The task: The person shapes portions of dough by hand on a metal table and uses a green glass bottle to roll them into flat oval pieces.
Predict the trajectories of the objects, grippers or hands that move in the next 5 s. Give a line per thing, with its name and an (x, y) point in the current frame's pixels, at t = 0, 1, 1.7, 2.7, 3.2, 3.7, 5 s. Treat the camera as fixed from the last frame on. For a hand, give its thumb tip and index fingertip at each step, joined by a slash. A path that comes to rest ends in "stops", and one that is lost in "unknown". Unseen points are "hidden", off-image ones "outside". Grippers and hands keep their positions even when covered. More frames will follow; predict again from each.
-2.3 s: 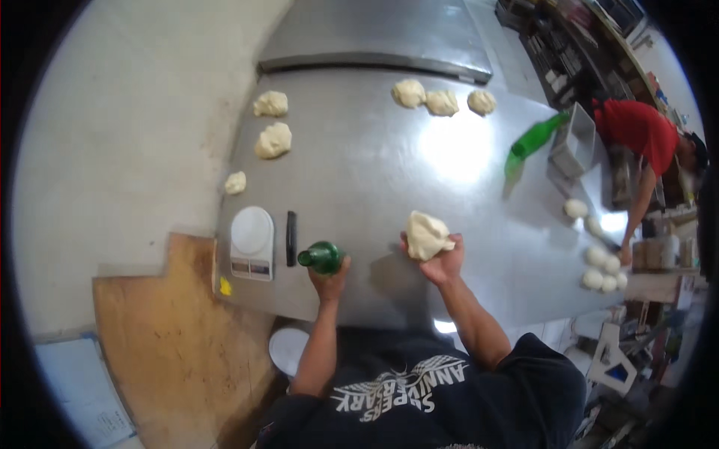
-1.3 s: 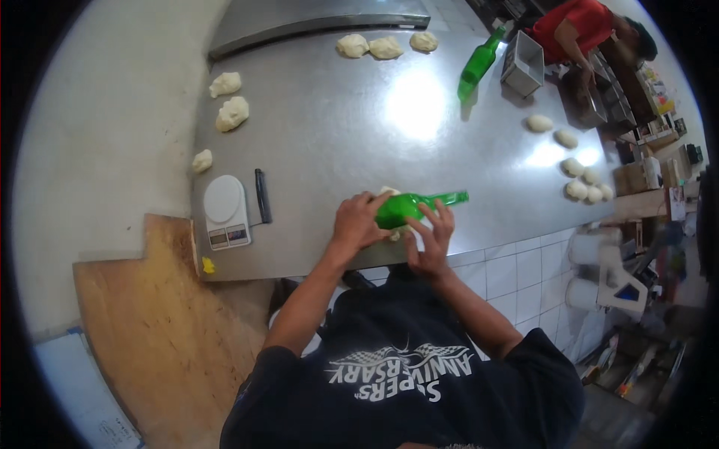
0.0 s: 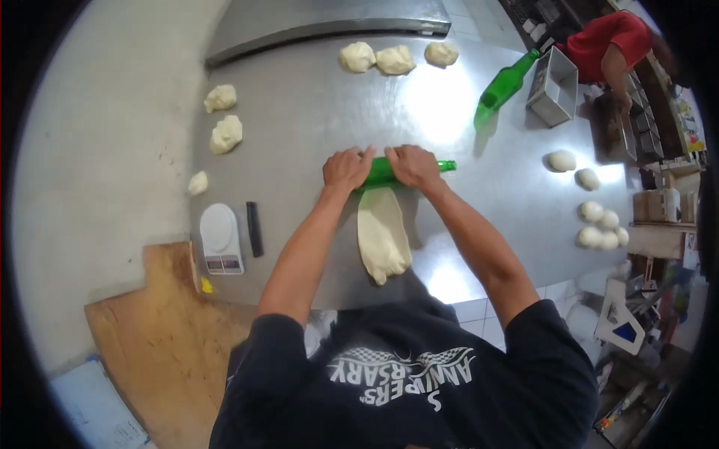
green glass bottle: (390, 171) (409, 225) (405, 173) (384, 181) (392, 270) (376, 277) (327, 291)
piece of dough: (382, 228) (389, 240) (381, 234) (388, 234) (386, 233) stops
piece of dough: (357, 57) (357, 57) (357, 57) (357, 57) (357, 57) (357, 57) (432, 153)
left hand: (374, 147)/(360, 158) (395, 215)/(392, 201) (393, 149)/(377, 158) (363, 167)/(354, 164) (381, 280)/(368, 253) (375, 309)/(355, 277) (356, 319)/(333, 300)
right hand: (388, 147)/(395, 159) (412, 217)/(417, 209) (405, 149)/(410, 159) (380, 176)/(382, 163) (392, 285)/(394, 260) (384, 173)/(379, 145) (460, 134)/(425, 124)

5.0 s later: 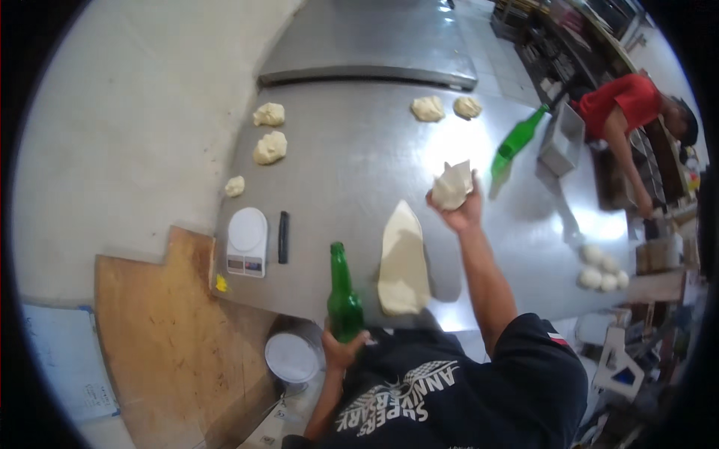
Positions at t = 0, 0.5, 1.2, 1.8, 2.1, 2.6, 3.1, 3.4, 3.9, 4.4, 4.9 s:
green glass bottle: (344, 303) (348, 316) (462, 284) (459, 231) (463, 218) (459, 316) (469, 235) (473, 228) (473, 277) (462, 254) (442, 196)
piece of dough: (452, 186) (508, 260) (452, 277) (455, 268) (452, 260) (454, 266) (451, 269) (461, 266) (454, 258) stops
left hand: (368, 333)/(348, 313) (363, 351)/(350, 330) (452, 295)/(459, 272) (457, 237)/(452, 221) (461, 194)/(445, 194) (445, 331)/(450, 308) (466, 211)/(454, 210) (470, 232)/(461, 218) (468, 283)/(463, 260) (452, 280)/(449, 252) (444, 219)/(419, 205)
right hand: (475, 172)/(448, 162) (521, 259)/(524, 239) (462, 287)/(465, 274) (464, 237)/(463, 227) (470, 200)/(470, 205) (457, 335)/(464, 306) (478, 218)/(475, 223) (479, 228)/(478, 222) (474, 288)/(482, 265) (466, 268)/(469, 241) (445, 126)/(448, 110)

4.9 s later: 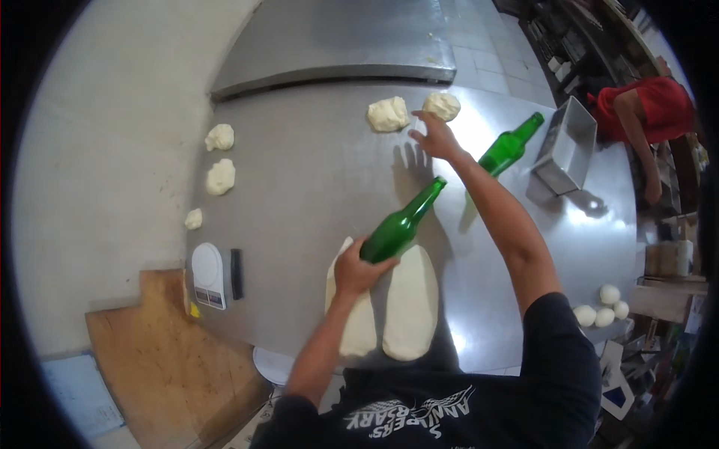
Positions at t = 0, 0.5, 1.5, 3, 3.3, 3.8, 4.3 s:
green glass bottle: (398, 230) (355, 335) (366, 344) (471, 258) (462, 346) (483, 312) (490, 270)
piece of dough: (388, 114) (389, 110) (509, 350) (464, 310) (465, 310) (469, 314) (469, 317)
left hand: (396, 261)/(371, 239) (365, 363)/(348, 353) (369, 373)/(360, 353) (471, 234)/(449, 229) (456, 350)/(451, 327) (476, 308)/(477, 293) (486, 269)/(479, 252)
right hand: (408, 135)/(413, 114) (378, 117)/(375, 106) (496, 339)/(517, 331) (480, 247)/(479, 244) (460, 358)/(471, 335) (486, 315)/(494, 302) (491, 268)/(493, 254)

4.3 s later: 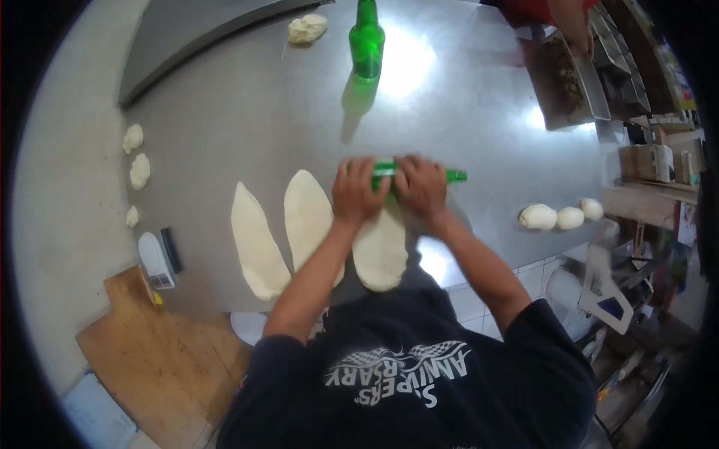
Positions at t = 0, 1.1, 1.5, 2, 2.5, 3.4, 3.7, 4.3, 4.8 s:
green glass bottle: (393, 177) (367, 195) (356, 181) (291, 139) (262, 205) (321, 247) (383, 252) (447, 218) (447, 190)
piece of dough: (307, 29) (307, 29) (307, 29) (307, 29) (307, 32) (473, 208) (434, 227) (441, 228) (443, 223)
left hand: (385, 177)/(374, 160) (350, 195)/(343, 183) (369, 212)/(348, 179) (306, 161)/(294, 154) (274, 226)/(268, 210) (335, 271)/(333, 253) (403, 283)/(379, 259) (442, 214)/(438, 197) (437, 202)/(430, 182)
right hand: (396, 175)/(395, 160) (366, 184)/(367, 174) (369, 178)/(367, 168) (302, 24)/(309, 13) (304, 33)/(305, 25) (472, 212)/(474, 180) (428, 242)/(426, 221) (450, 214)/(447, 203) (446, 200)/(444, 185)

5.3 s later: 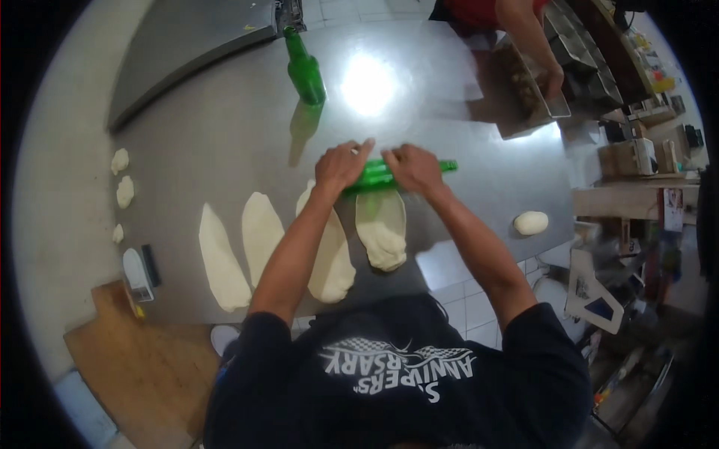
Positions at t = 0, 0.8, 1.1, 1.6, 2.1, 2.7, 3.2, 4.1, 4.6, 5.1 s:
green glass bottle: (382, 174) (394, 208) (389, 155) (411, 262) (373, 201) (382, 233) (395, 283) (266, 150) (218, 148) (218, 148)
piece of dough: (381, 222) (381, 230) (379, 226) (379, 224) (382, 231) (383, 225) (379, 226) (381, 226) (375, 223) (359, 204)
left hand: (371, 146)/(358, 155) (387, 223)/(381, 203) (376, 139)/(366, 145) (409, 280)/(403, 255) (358, 208)/(353, 191) (365, 217)/(346, 195) (382, 299)/(385, 267) (290, 157)/(266, 145) (246, 151)/(211, 158) (368, 254)/(369, 230)
right hand: (385, 155)/(391, 163) (399, 223)/(401, 199) (386, 134)/(393, 138) (420, 276)/(413, 248) (378, 208)/(377, 187) (381, 234)/(383, 216) (400, 297)/(396, 267) (396, 230)/(402, 214) (384, 283)/(389, 256) (363, 258)/(365, 231)

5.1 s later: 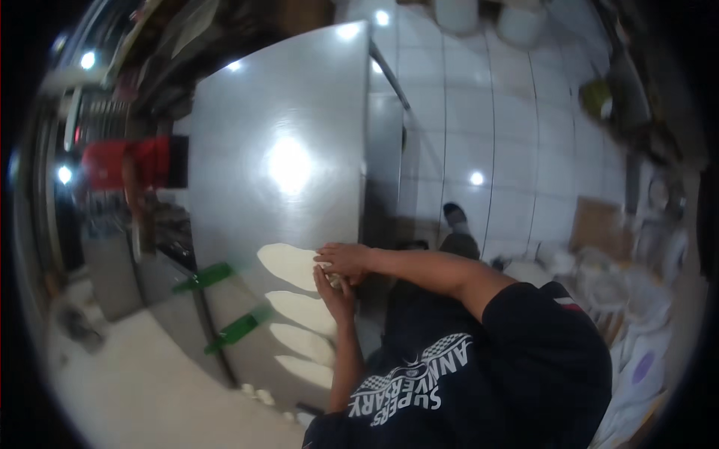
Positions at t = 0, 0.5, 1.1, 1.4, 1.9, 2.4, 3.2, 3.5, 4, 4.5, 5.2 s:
piece of dough: (301, 309) (301, 309) (301, 309) (301, 309) (301, 309) (301, 309) (301, 309) (301, 309) (301, 309) (297, 313) (276, 307)
piece of dough: (294, 266) (284, 270) (284, 273) (289, 272) (292, 261) (283, 260) (264, 257) (233, 211) (234, 190) stops
left hand: (343, 275)/(319, 266) (316, 295)/(299, 286) (317, 299)/(303, 294) (333, 295)/(316, 289) (285, 275)/(279, 270) (271, 279)/(272, 269) (250, 265)/(255, 260) (213, 218)/(213, 215) (356, 332)/(327, 328) (342, 327)/(327, 321) (280, 315)/(277, 307)
right hand: (349, 278)/(321, 269) (310, 291)/(308, 289) (317, 287)/(312, 287) (331, 285)/(313, 280) (288, 241)/(282, 236) (267, 246)/(261, 242) (251, 252)/(255, 253) (221, 195)/(226, 202) (351, 312)/(323, 306) (342, 323)/(327, 320) (287, 304)/(279, 301)

